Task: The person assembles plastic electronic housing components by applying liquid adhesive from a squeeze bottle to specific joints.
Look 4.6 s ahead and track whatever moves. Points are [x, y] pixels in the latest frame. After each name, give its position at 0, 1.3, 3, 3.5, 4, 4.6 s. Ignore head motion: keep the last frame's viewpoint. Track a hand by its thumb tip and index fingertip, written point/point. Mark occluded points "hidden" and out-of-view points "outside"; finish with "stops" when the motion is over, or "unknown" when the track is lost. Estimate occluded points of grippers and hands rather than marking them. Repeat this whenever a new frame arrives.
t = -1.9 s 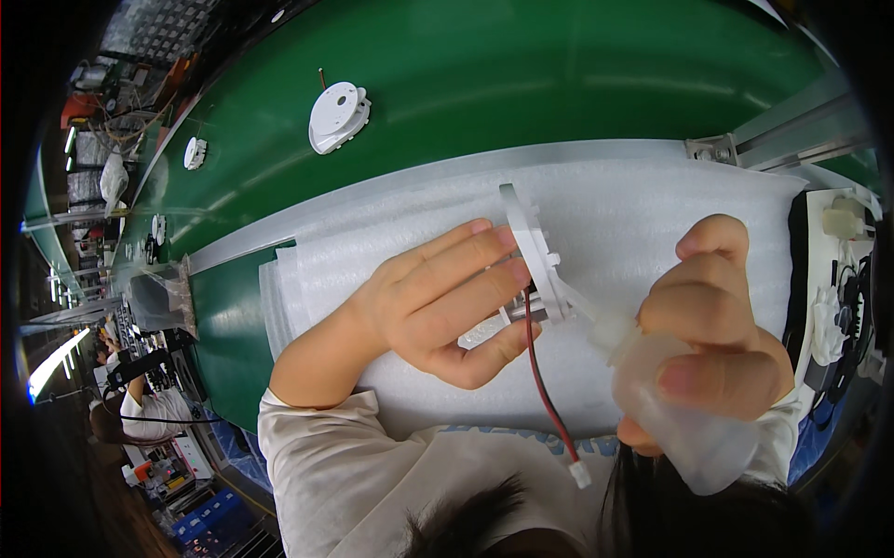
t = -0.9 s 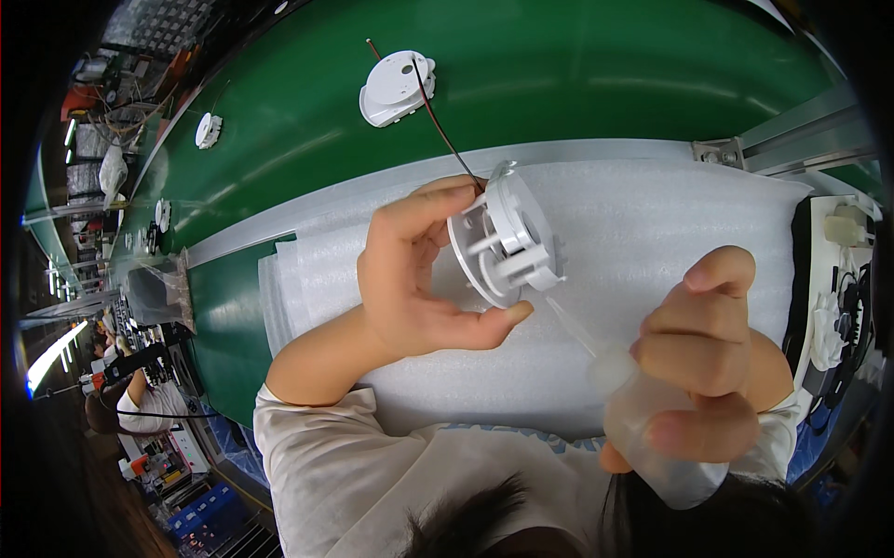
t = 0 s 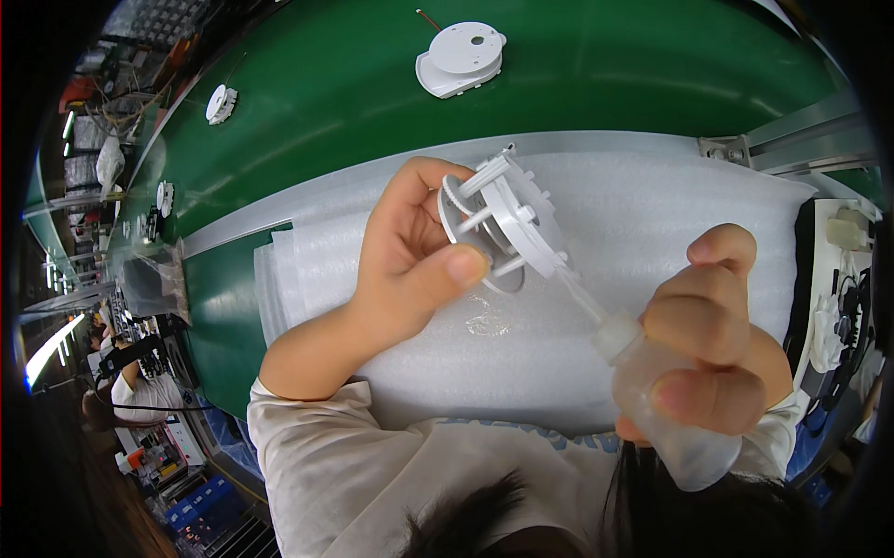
translucent squeeze bottle: [668, 405] [651, 262] [677, 423] [669, 431] [665, 430] [661, 421]
white plastic housing with wire: [503, 223] [385, 41] stops
white plastic housing with wire: [461, 59] [554, 44] [523, 244] [519, 244] [509, 240] [495, 229]
left hand: [476, 267]/[474, 184] [584, 54]/[518, 33] [516, 283]/[512, 249] [512, 299]/[484, 199] [515, 320]/[479, 186] [464, 261]/[492, 199]
right hand: [603, 427]/[665, 390] [586, 306]/[600, 238] [601, 437]/[669, 392] [595, 453]/[661, 419] [597, 464]/[665, 421] [597, 444]/[654, 409]

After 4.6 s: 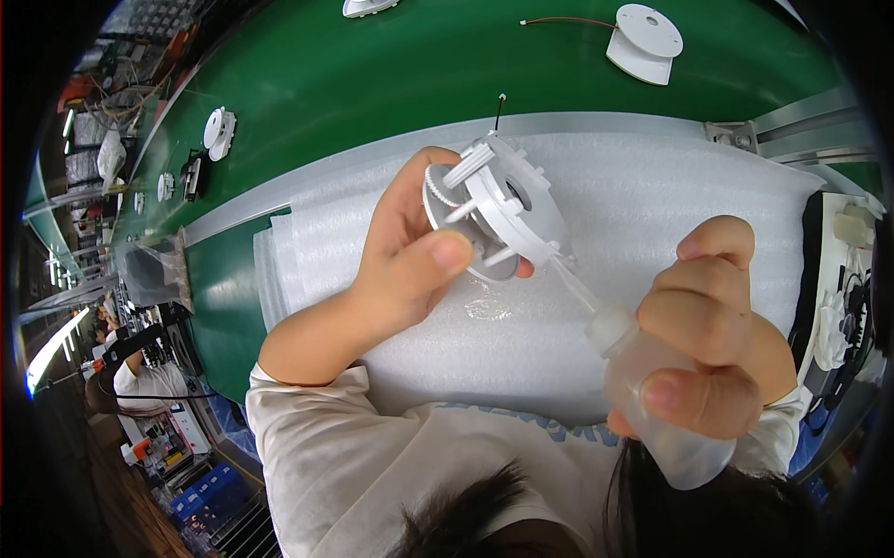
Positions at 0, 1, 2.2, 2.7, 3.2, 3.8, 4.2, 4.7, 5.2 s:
translucent squeeze bottle: [664, 402] [699, 342] [683, 224] [712, 385] [684, 381] [660, 403] [641, 419] [649, 406] [648, 395]
white plastic housing with wire: [494, 206] [457, 154] [489, 61] stops
white plastic housing with wire: [369, 6] [369, 6] [437, 6] [532, 226] [527, 233] [507, 229] [487, 216] [491, 219] [474, 199]
left hand: [463, 236]/[492, 178] [399, 151]/[474, 127] [464, 63]/outside [501, 244]/[507, 253] [507, 248]/[511, 248] [500, 290]/[481, 194] [509, 292]/[458, 164] [508, 291]/[479, 173] [437, 213]/[504, 167]
right hand: [598, 426]/[656, 388] [620, 406]/[663, 311] [607, 267]/[612, 229] [626, 457]/[711, 349] [604, 430]/[684, 349] [588, 438]/[648, 386] [580, 439]/[637, 417] [583, 438]/[643, 392] [588, 425]/[647, 383]

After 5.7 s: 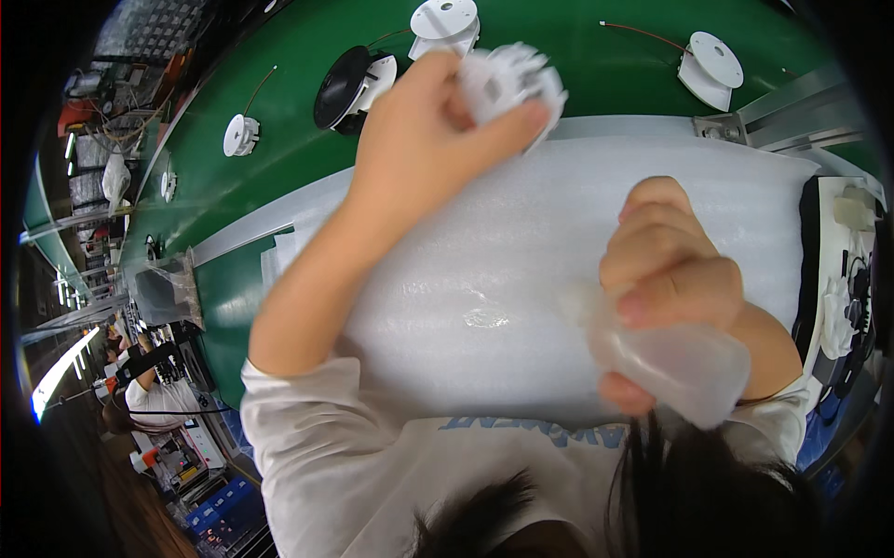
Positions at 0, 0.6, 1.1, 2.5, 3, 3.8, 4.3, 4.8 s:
translucent squeeze bottle: [668, 363] [657, 300] [710, 323] [671, 404] [664, 414] [658, 402] [653, 400] [643, 276]
white plastic housing with wire: [510, 92] [638, 51] stops
white plastic housing with wire: [444, 25] [482, 32] [434, 36] [512, 229] [508, 233] [500, 222] [474, 200] [326, 114]
left hand: [539, 102]/[491, 77] outside [450, 90]/[402, 6] [494, 286]/[494, 247] [522, 301]/[481, 202] [488, 267]/[476, 168] [414, 207]/[465, 152] [345, 85]/[304, 107]
right hand: [584, 403]/[624, 323] [584, 322]/[614, 245] [609, 365]/[668, 260] [599, 436]/[665, 384] [605, 447]/[667, 404] [608, 431]/[658, 395] [602, 435]/[655, 401] [587, 385]/[581, 235]

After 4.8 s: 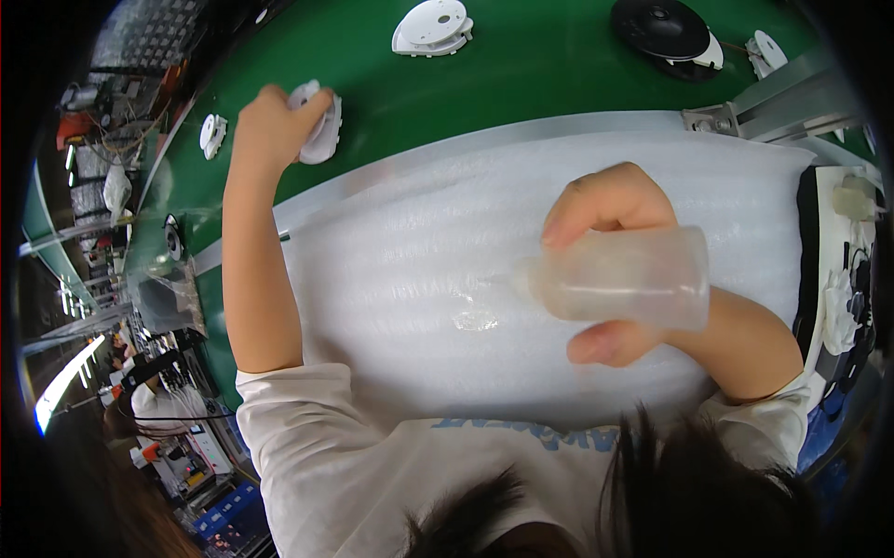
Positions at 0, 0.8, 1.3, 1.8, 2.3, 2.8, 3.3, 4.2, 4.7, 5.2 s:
translucent squeeze bottle: [619, 279] [656, 333] [677, 416] [653, 397] [629, 423] [628, 431] [619, 433] [635, 416] [659, 211] [606, 133]
white plastic housing with wire: [319, 123] [326, 97] stops
white plastic housing with wire: [432, 28] [484, 31] [509, 240] [507, 245] [504, 244] [495, 247] [483, 249] [464, 230] [380, 128] [350, 108]
left hand: [334, 94]/[296, 117] [512, 97]/outside [495, 278]/[506, 247] [494, 296]/[502, 267] [491, 291]/[502, 239] [509, 313]/[450, 217] [505, 338]/[455, 207] [380, 268]/[493, 195] [337, 121]/[379, 103] [360, 36]/[310, 42]
right hand: [561, 390]/[553, 239] [564, 380]/[588, 294] [593, 486]/[681, 397] [579, 456]/[656, 366] [570, 444]/[619, 409] [574, 463]/[620, 428] [574, 464]/[618, 438] [582, 449]/[626, 419] [669, 248]/[609, 147] [587, 167]/[548, 108]

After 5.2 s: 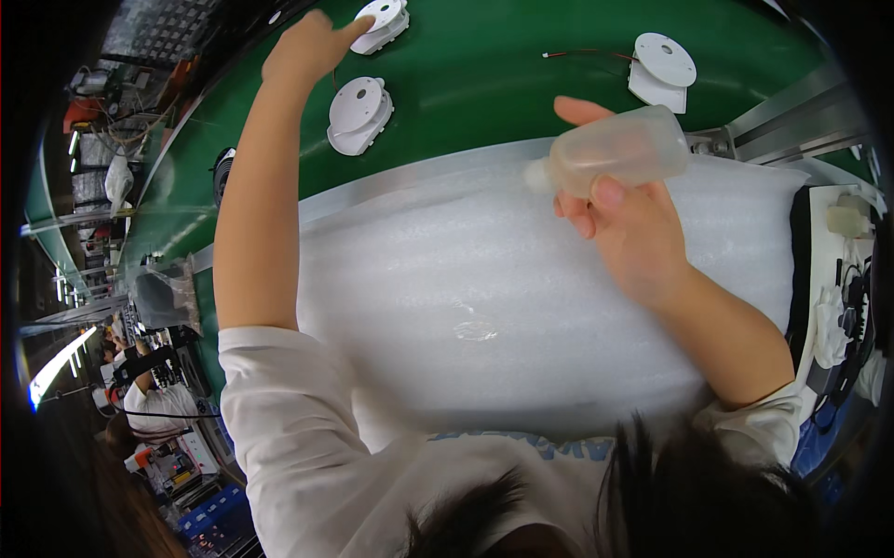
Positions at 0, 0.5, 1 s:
translucent squeeze bottle: [615, 153] [630, 212] [695, 379]
white plastic housing with wire: [379, 24] outside [480, 254]
left hand: [374, 44]/[323, 46] outside [484, 305]/[466, 242]
right hand: [598, 185]/[560, 127] [580, 254]/[589, 170] [626, 466]/[716, 337]

